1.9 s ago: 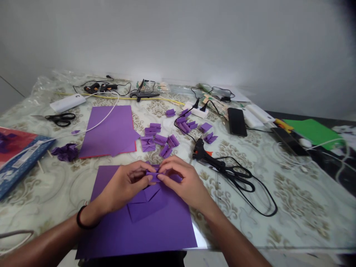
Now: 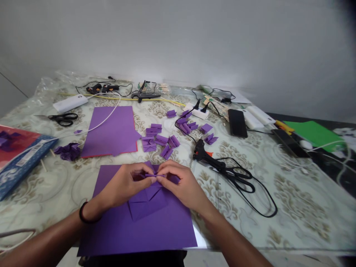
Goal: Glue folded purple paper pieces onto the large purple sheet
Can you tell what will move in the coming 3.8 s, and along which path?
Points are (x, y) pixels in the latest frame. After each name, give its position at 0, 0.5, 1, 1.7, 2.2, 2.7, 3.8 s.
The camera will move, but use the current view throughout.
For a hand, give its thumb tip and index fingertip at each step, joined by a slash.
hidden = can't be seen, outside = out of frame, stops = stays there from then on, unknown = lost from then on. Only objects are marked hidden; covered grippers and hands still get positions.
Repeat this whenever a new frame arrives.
small folded purple paper piece: (155, 175) (155, 174) (155, 174) (151, 173) (148, 172) (151, 173) (156, 171)
left hand: (156, 178)/(155, 179) (154, 174)/(153, 177) (154, 172)/(154, 178) (148, 169)/(150, 169) (141, 162)/(143, 160) (147, 168)/(149, 168) (152, 171)/(150, 173)
right hand: (157, 176)/(157, 179) (158, 174)/(157, 177) (159, 173)/(157, 175) (158, 180)/(154, 179) (155, 185)/(152, 185) (157, 180)/(153, 181) (161, 173)/(160, 161)

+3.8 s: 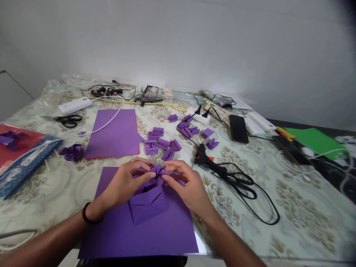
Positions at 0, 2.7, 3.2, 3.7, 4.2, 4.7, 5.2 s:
small folded purple paper piece: (159, 174) (161, 146) stops
left hand: (155, 174)/(152, 176) (176, 120)/(176, 114) (174, 100)/(173, 95) (157, 128)/(160, 130) (136, 160)/(132, 169) (133, 155)/(127, 164) (138, 161)/(131, 170)

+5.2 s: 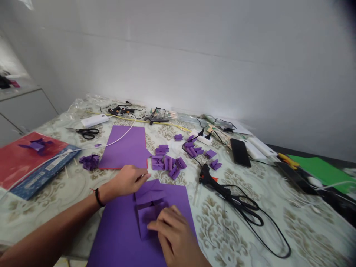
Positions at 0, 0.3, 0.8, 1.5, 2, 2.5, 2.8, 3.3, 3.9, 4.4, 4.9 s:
small folded purple paper piece: (178, 137) (178, 137) (178, 137) (178, 137) (175, 135) (150, 182) (151, 180) (151, 185) stops
left hand: (147, 175)/(140, 183) (160, 194)/(157, 204) (153, 190)/(147, 200) (155, 196)/(150, 206) (150, 184)/(145, 195) (157, 189)/(157, 183) (155, 185)/(155, 180) (154, 177)/(152, 189) (151, 185)/(154, 174) (149, 178)/(144, 176) (147, 179)/(153, 183)
right hand: (162, 226)/(148, 231) (186, 202)/(173, 200) (183, 170)/(174, 167) (177, 145)/(171, 144) (170, 133)/(172, 130) (155, 182)/(154, 185) (158, 183)/(153, 180) (158, 186)/(154, 185) (162, 182)/(155, 179) (215, 171)/(215, 170) (217, 182)/(216, 176)

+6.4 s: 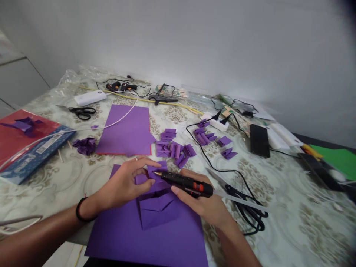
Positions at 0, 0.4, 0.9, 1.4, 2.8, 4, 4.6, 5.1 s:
small folded purple paper piece: (157, 171) (157, 172) (157, 172) (156, 171) (155, 170) (162, 180) stops
black hot glue gun: (189, 184) (187, 184) (189, 184) (191, 183) (191, 181) (195, 170) (189, 171) (187, 171)
left hand: (154, 180)/(163, 168) (153, 180)/(162, 168) (154, 179)/(161, 167) (152, 178)/(160, 166) (150, 174)/(159, 165) (158, 187)/(164, 169) (158, 185)/(164, 177) (160, 178)/(163, 180)
right hand: (174, 187)/(176, 180) (173, 187)/(174, 180) (173, 184)/(175, 187) (174, 181)/(182, 192) (177, 177)/(190, 190) (175, 175)/(174, 177) (174, 175)/(168, 176) (172, 178)/(167, 177)

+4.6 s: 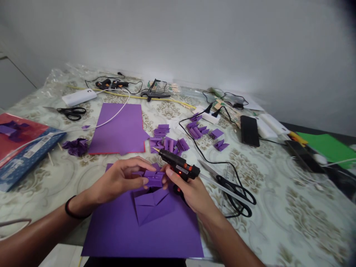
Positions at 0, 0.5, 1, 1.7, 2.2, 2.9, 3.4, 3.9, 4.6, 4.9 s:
black hot glue gun: (179, 165) (176, 165) (175, 167) (172, 173) (173, 174) (180, 163) (177, 164) (179, 164) (181, 163) (178, 165)
left hand: (151, 181)/(156, 172) (151, 174)/(155, 175) (151, 176)/(157, 176) (151, 178)/(152, 176) (152, 177)/(154, 177) (150, 178)/(155, 181) (146, 178)/(157, 183) (156, 191)/(165, 178) (148, 175)/(158, 176) (157, 192)/(161, 179)
right hand: (166, 170)/(162, 172) (164, 173)/(161, 173) (158, 177)/(162, 175) (154, 179)/(158, 179) (155, 178)/(159, 178) (166, 169)/(164, 170) (163, 172)/(162, 173) unknown

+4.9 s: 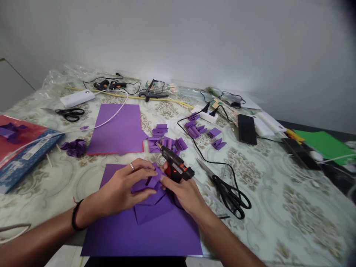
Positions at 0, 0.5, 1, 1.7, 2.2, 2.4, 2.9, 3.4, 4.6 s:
small folded purple paper piece: (155, 179) (153, 178) (153, 179) (152, 176) (148, 170) stops
black hot glue gun: (176, 164) (174, 165) (176, 165) (179, 165) (195, 177) (187, 181) (177, 184) (177, 183) (181, 178)
left hand: (155, 191)/(160, 178) (147, 177)/(159, 172) (150, 181)/(159, 176) (147, 173)/(151, 171) (143, 173)/(151, 162) (143, 173)/(152, 162) stops
right hand: (159, 174)/(160, 171) (155, 174)/(161, 174) (157, 173)/(161, 175) (161, 171)/(162, 173) (175, 181)/(178, 184) (167, 185)/(175, 192) (160, 184)/(174, 194) (160, 184)/(171, 194) (165, 175)/(181, 188)

